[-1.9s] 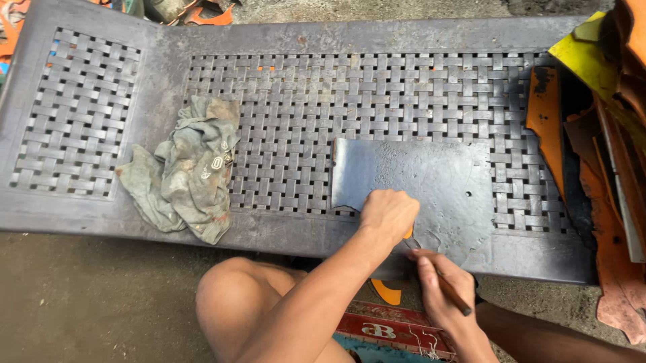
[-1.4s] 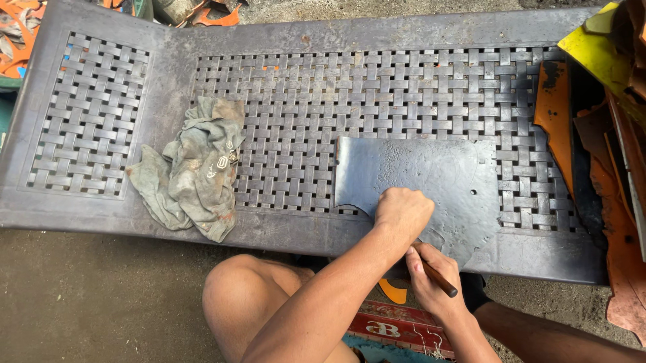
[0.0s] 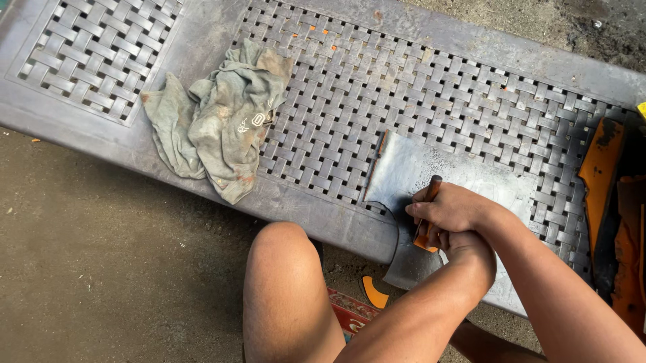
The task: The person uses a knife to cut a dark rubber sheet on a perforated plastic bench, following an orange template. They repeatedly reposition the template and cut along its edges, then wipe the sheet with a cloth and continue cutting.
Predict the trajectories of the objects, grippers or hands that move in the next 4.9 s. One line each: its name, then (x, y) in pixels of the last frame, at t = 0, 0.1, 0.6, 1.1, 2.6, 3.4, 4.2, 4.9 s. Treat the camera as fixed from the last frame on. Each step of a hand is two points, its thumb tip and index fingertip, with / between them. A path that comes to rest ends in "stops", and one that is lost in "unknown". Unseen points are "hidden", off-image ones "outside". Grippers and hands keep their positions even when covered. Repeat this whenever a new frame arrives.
curved orange template: (423, 238) (424, 239) (429, 242) (429, 236) (432, 232) (430, 236) (405, 248) (439, 297)
wooden-handled knife: (430, 196) (433, 197) (425, 200) (438, 190) (429, 165) hidden (484, 327) (509, 342)
dark grey rubber sheet: (454, 192) (454, 192) (454, 192) (454, 192) (454, 192) (454, 192) (450, 223) (466, 232)
left hand: (471, 254)/(459, 244) (471, 254)/(459, 245) (468, 253)/(455, 241) (466, 250)/(454, 236) (456, 244)/(444, 230) (457, 244)/(449, 227) (413, 277)/(396, 245) (419, 283)/(423, 277)
right hand: (410, 210)/(422, 226) (410, 211)/(422, 226) (411, 213)/(422, 220) (407, 191)/(415, 193) (411, 173)/(427, 186) (494, 175)/(499, 205) (445, 331)/(481, 309) (482, 320)/(504, 313)

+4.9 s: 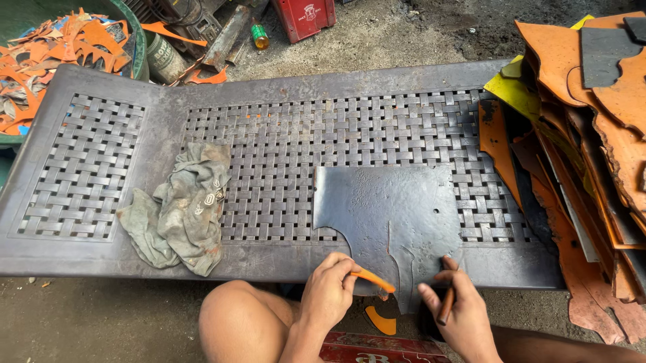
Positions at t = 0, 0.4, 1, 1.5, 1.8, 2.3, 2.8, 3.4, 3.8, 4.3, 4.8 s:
curved orange template: (372, 279) (333, 258) (336, 255) (352, 255) (393, 245) (393, 246) (394, 245) (384, 258) (377, 257) (377, 244) (392, 237)
wooden-handled knife: (447, 300) (459, 264) (444, 287) (441, 285) (429, 287) (422, 281) (424, 282) (423, 281) (423, 282) (422, 281) (418, 279)
dark grey rubber sheet: (392, 222) (391, 224) (380, 223) (380, 221) (378, 216) stops
left hand: (352, 274)/(355, 268) (329, 270)/(324, 259) (335, 273)/(324, 254) (349, 270)/(342, 259) (394, 266)/(387, 254) (383, 266)/(371, 245) (396, 259)/(377, 220) (390, 271)/(365, 239) (366, 264)/(353, 252) (376, 259)/(371, 242) (395, 258)/(382, 236)
right hand: (419, 289)/(439, 277) (438, 258)/(458, 251) (424, 279)/(437, 274) (423, 279)/(435, 271) (409, 278)/(420, 263) (404, 275)/(411, 262) (403, 276)/(411, 264) (404, 273)/(411, 264) (406, 275)/(411, 265) (401, 275)/(409, 262) (399, 274)/(404, 259)

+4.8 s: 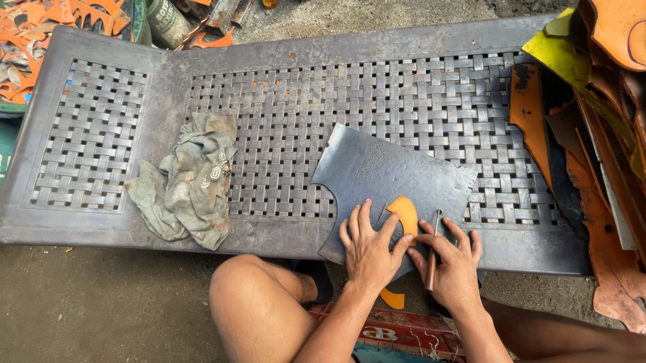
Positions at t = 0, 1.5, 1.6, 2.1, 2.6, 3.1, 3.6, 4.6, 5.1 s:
wooden-handled knife: (432, 259) (433, 257) (432, 256) (434, 257) (463, 258) (471, 259) (473, 257) (425, 252) (429, 251)
left hand: (408, 237)/(395, 214) (404, 235)/(391, 215) (405, 233)/(387, 210) (399, 228)/(389, 203) (385, 227)/(396, 212) (393, 225)/(395, 213) (415, 236)/(387, 201) (400, 249)/(386, 204) (373, 232)/(384, 205)
right hand: (412, 253)/(417, 238) (412, 249)/(416, 238) (412, 249)/(416, 237) (414, 248)/(420, 238) (443, 239)/(442, 232) (448, 239)/(449, 232) (449, 240)/(452, 231) (404, 241)/(410, 229) (411, 243)/(415, 229)

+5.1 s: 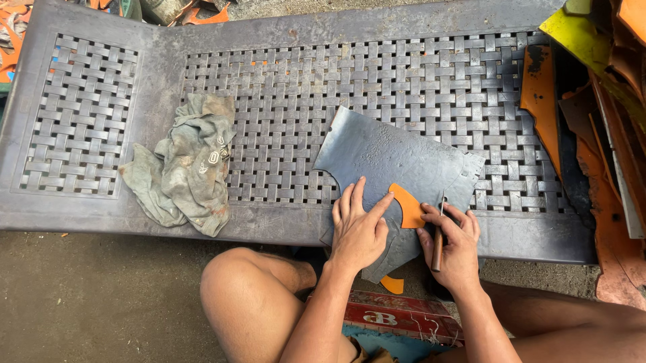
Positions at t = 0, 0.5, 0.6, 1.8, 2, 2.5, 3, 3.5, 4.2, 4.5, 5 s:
wooden-handled knife: (438, 241) (439, 241) (440, 242) (437, 239) (436, 238) (437, 238) (436, 238) (436, 239) (434, 239) (439, 241) (474, 178)
left hand: (380, 222)/(391, 194) (394, 223)/(394, 197) (403, 228)/(396, 198) (403, 224)/(396, 193) (403, 224)/(399, 194) (397, 223)/(398, 193) (387, 220)/(397, 193) (387, 219)/(397, 194) (406, 222)/(398, 193) (406, 225)/(398, 203) (399, 226)/(395, 197)
right hand: (419, 232)/(424, 218) (418, 235)/(425, 219) (417, 235)/(425, 219) (415, 233)/(423, 217) (414, 232)/(422, 216) (415, 231)/(423, 216) (414, 232)/(422, 217) (413, 233)/(421, 218) (413, 233)/(421, 219) (419, 232)/(428, 221) (459, 156)/(427, 171)

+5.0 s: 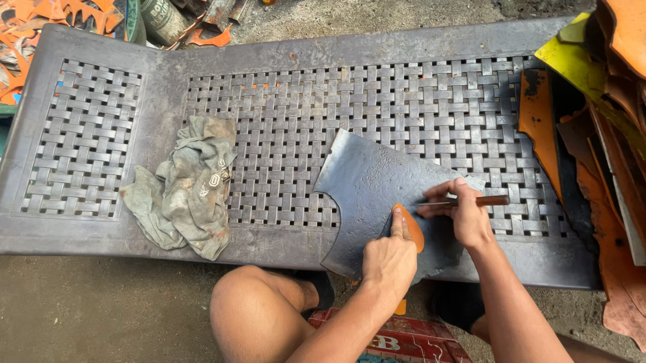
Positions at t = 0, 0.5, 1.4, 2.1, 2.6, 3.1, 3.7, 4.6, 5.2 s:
curved orange template: (411, 228) (413, 230) (413, 226) (405, 217) (399, 210) (409, 232) (412, 239) (412, 239) (412, 252)
wooden-handled knife: (474, 202) (460, 208) (441, 310) (457, 292) (467, 293) (428, 198) (398, 196) (395, 196) (387, 209)
left hand: (400, 249)/(396, 219) (401, 251)/(395, 220) (403, 245)/(399, 226) (417, 236)/(416, 238) (425, 236)/(424, 239) (447, 239)/(437, 234) (450, 250)/(439, 242) (447, 249)/(436, 238) (444, 246)/(433, 232)
right hand: (459, 179)/(428, 193) (431, 199)/(419, 206) (427, 276)/(423, 277) (428, 264)/(418, 267) (450, 258)/(456, 270) (393, 207)/(403, 212) (379, 220)/(399, 224) (376, 220)/(397, 225) (380, 231)/(394, 229)

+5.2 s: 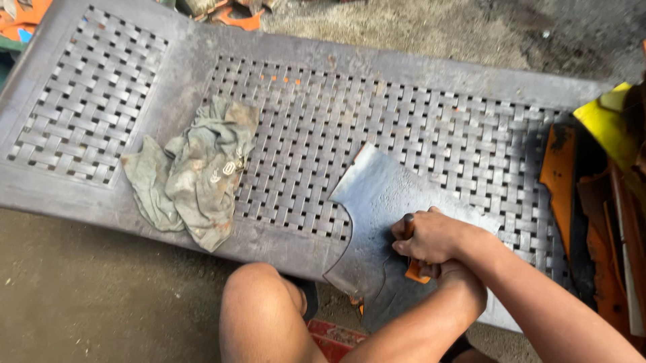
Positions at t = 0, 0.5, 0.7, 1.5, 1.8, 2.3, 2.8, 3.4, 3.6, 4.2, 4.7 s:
curved orange template: (416, 270) (418, 249) (420, 249) (416, 253) (413, 251) (406, 258) (399, 282) (423, 291) (429, 291) (468, 278) (472, 286)
wooden-handled knife: (408, 226) (415, 189) (420, 179) (412, 181) (428, 174) (581, 303) (489, 331) (519, 340) (519, 344) (484, 324) (500, 316)
left hand: (450, 271)/(441, 254) (435, 259)/(428, 240) (432, 258)/(428, 236) (433, 262)/(421, 247) (423, 256)/(418, 237) (409, 300)/(397, 286) (420, 299)/(380, 276) (401, 288)/(403, 279) (415, 276)/(439, 261) (448, 296)/(462, 272) (449, 290)/(470, 272)
right hand: (397, 247)/(411, 247) (393, 203)/(406, 207) (404, 190)/(415, 200) (400, 194)/(412, 199) (414, 188)/(429, 196) (561, 269)/(554, 266) (480, 304)/(481, 294) (506, 314)/(499, 302) (505, 316)/(498, 304) (464, 309)/(480, 294) (470, 300)/(496, 284)

